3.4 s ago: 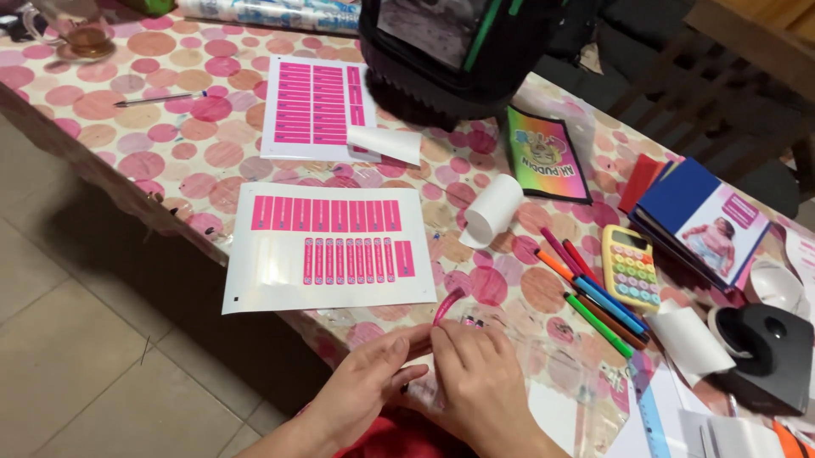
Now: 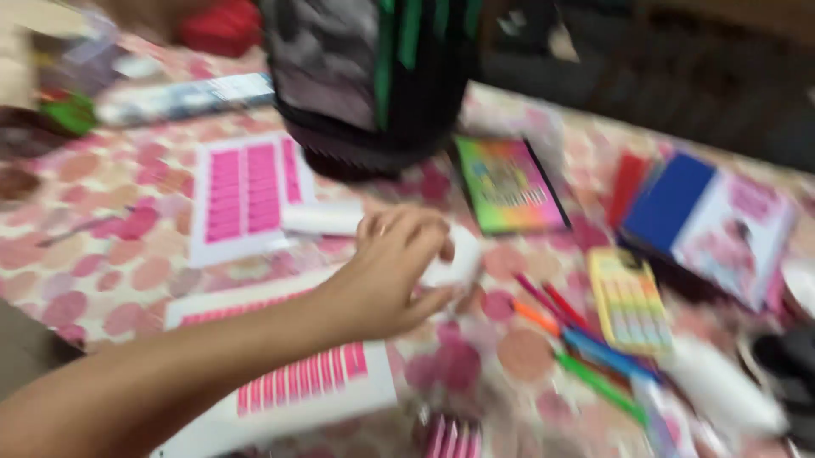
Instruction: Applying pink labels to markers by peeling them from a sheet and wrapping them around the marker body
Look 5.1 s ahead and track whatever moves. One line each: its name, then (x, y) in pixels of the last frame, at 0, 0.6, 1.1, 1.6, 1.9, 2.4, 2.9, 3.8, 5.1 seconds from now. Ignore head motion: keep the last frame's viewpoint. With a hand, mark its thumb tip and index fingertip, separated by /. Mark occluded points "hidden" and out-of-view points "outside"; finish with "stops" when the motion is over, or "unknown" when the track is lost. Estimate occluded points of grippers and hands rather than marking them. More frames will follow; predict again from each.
light green marker: (599, 385) (599, 385) (588, 413) (555, 416) (527, 411) (519, 409) (520, 419) stops
pink name label: hidden (622, 346) (630, 377) (598, 387) (566, 350) (548, 346) (529, 358) (531, 383) (664, 405)
left hand: (450, 294)/(444, 260) (484, 421)/(480, 402) (533, 423)/(529, 368) (543, 415)/(547, 385) (533, 407)/(539, 385) (523, 400)/(530, 376) (530, 406)/(534, 388) (525, 402)/(536, 390) (518, 423)/(530, 404)
right hand: (636, 439)/(680, 399) (617, 417)/(640, 356) (601, 428)/(662, 401) (564, 441)/(639, 418) (534, 426)/(606, 376) (530, 427)/(584, 364) (537, 426)/(565, 370) (537, 425)/(559, 389) (661, 421)/(702, 404)

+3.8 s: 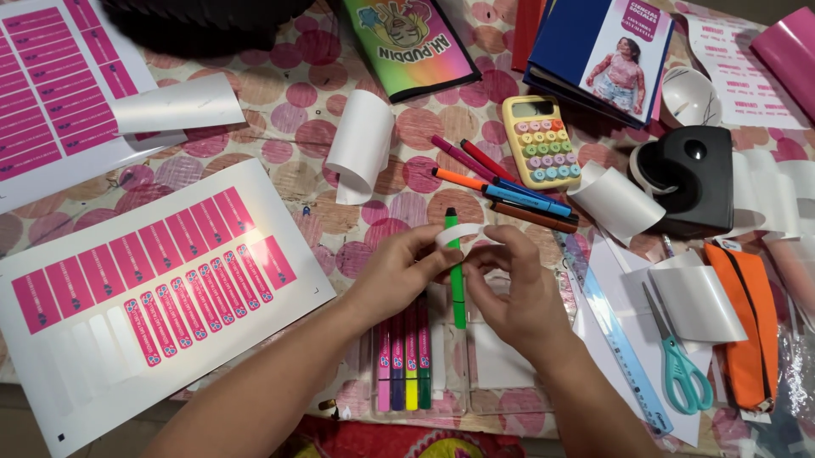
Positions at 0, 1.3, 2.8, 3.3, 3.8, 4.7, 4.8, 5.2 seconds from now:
light green marker: (456, 268) (452, 270) (406, 244) (400, 239) (405, 230) (397, 237) stops
pink name label: (460, 232) (575, 220) (490, 227) (439, 226) (434, 227) stops
left hand: (456, 253)/(464, 239) (452, 274)/(460, 255) (376, 250)/(379, 238) (378, 250)/(382, 233) (403, 241)/(398, 232) (374, 252)/(384, 241) (376, 252)/(384, 244) (381, 242)/(385, 248)
right hand: (470, 269)/(488, 228) (572, 235)/(606, 209) (488, 224)/(487, 193) (445, 229)/(447, 221) (423, 230)/(425, 209) (430, 221)/(427, 215) (422, 224)/(420, 219) (411, 231)/(413, 226)

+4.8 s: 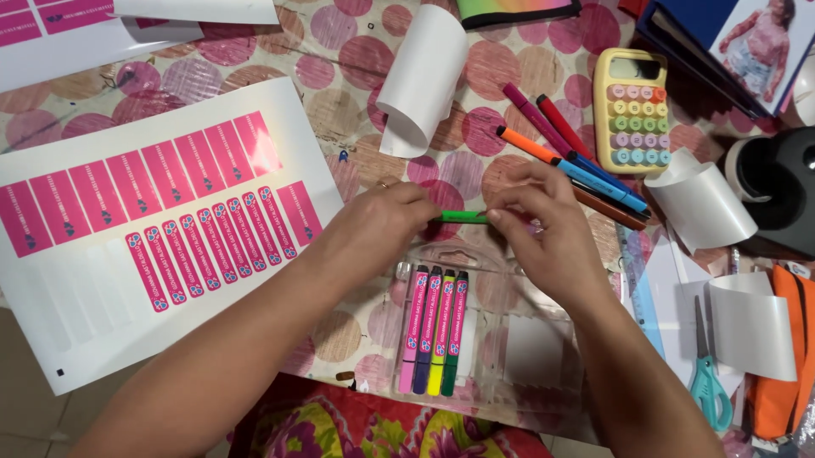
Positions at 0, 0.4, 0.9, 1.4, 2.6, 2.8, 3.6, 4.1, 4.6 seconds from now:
light green marker: (452, 216) (453, 214) (449, 214) (448, 214) (450, 214) (451, 213) (445, 216) (467, 212) (470, 211)
left hand: (424, 227)/(435, 220) (433, 219)/(435, 224) (431, 215)/(438, 227) (434, 214)/(437, 226) (436, 222)/(440, 228) (437, 224)/(442, 226) (422, 241)/(445, 216) (427, 236)/(437, 227) (421, 243)/(442, 222)
right hand: (491, 212)/(489, 204) (471, 212)/(474, 205) (465, 213)/(466, 209) (469, 213)/(467, 211) (467, 216)/(470, 216) (468, 215)/(471, 217) (463, 207)/(472, 221) (495, 217)/(498, 187) (507, 210)/(515, 203)

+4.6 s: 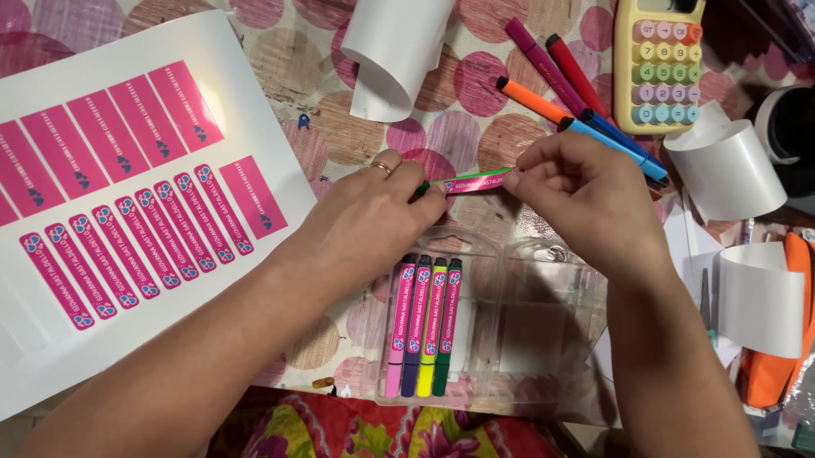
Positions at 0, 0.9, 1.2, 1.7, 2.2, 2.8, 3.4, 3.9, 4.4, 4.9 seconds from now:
left hand: (405, 219)/(430, 194) (402, 222)/(426, 198) (404, 218)/(426, 196) (396, 248)/(424, 199) (396, 256)/(426, 201) (406, 219)/(425, 197) (406, 212)/(425, 192) (407, 218)/(425, 200) (408, 214)/(427, 197) (404, 236)/(427, 198)
right hand: (508, 179)/(518, 171) (510, 168)/(514, 180) (509, 169)/(515, 183) (508, 167)/(515, 179) (554, 158)/(584, 166) (515, 169)/(515, 164) (530, 174)/(530, 178) (519, 172)/(519, 176) (518, 171)/(519, 177) (516, 169)/(541, 166)

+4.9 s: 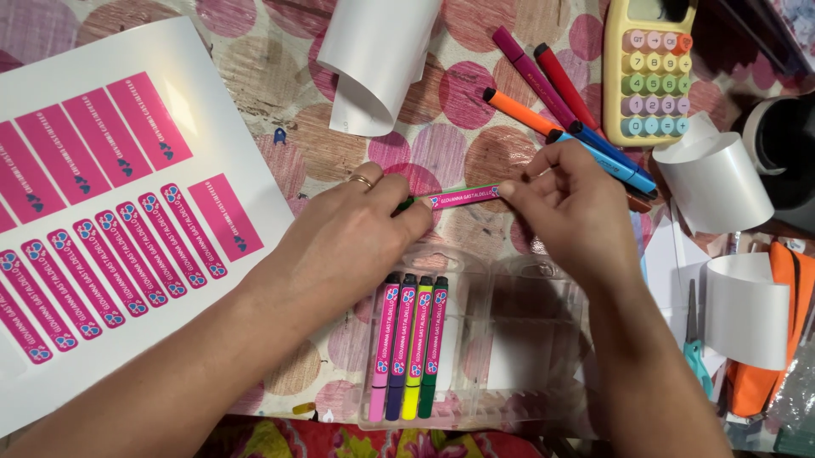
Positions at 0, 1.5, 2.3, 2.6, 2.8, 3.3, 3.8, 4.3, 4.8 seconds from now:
light green marker: (450, 197) (429, 203) (442, 197) (427, 203) (425, 203) (477, 234) (489, 359) (453, 346) (468, 396)
pink name label: (465, 196) (437, 201) (458, 194) (468, 204) (474, 211) (492, 230) (484, 362) (446, 327) (470, 366)
left hand: (389, 255)/(412, 216) (391, 222)/(400, 206) (389, 220)/(409, 194) (389, 222)/(398, 201) (385, 218)/(398, 200) (426, 229)/(430, 218) (409, 417)/(419, 423) outside/(428, 385) (454, 436)/(459, 404)
right hand: (504, 186)/(530, 184) (445, 207)/(440, 195) (481, 199)/(479, 191) (444, 214)/(437, 201) (438, 211)/(431, 197) (541, 240)/(546, 215) (484, 321)/(496, 282) (527, 364)/(554, 386) (514, 390)/(513, 352)

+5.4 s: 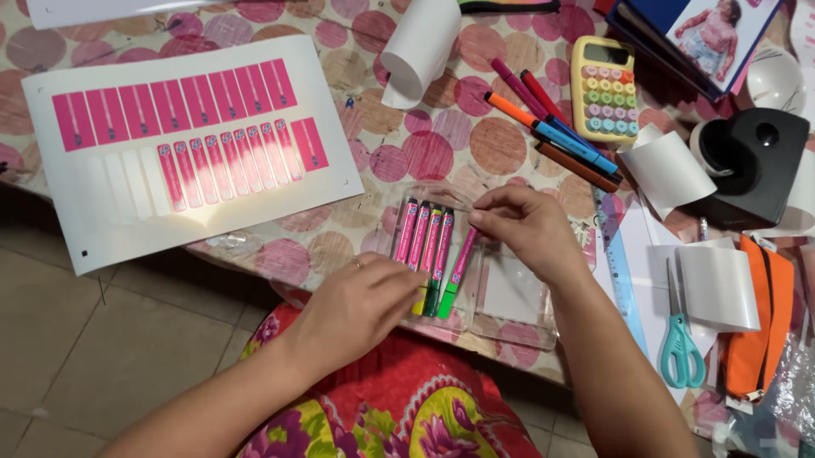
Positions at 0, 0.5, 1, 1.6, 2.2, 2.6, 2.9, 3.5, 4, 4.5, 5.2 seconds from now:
light green marker: (460, 265) (454, 254) (431, 237) (431, 237) (431, 237) (431, 237) (431, 237) (431, 237) (431, 237) hidden hidden
pink name label: (463, 254) (455, 253) (447, 241) (447, 241) (447, 241) (447, 241) hidden hidden hidden hidden hidden
white sheet with two rows of pink labels: (191, 149) (191, 149) (191, 149) (230, 155) (239, 165) (227, 168) (233, 173) (236, 174) (245, 182) stops
left hand: (421, 300)/(429, 281) (428, 318)/(449, 303) (414, 329)/(426, 296) (172, 229)/(170, 236) (210, 260)/(215, 251) (193, 270)/(193, 246) (211, 277)/(197, 246) (206, 277)/(205, 242) (218, 279)/(221, 292) (210, 283)/(216, 282) (216, 277)/(220, 276)
right hand: (471, 217)/(475, 206) (458, 219)/(460, 209) (467, 204)/(472, 200) (230, 228)/(208, 215) (215, 244)/(207, 234) (208, 257)/(208, 249) (223, 254)/(211, 244) (230, 259)/(214, 242) (233, 268)/(224, 252) stops

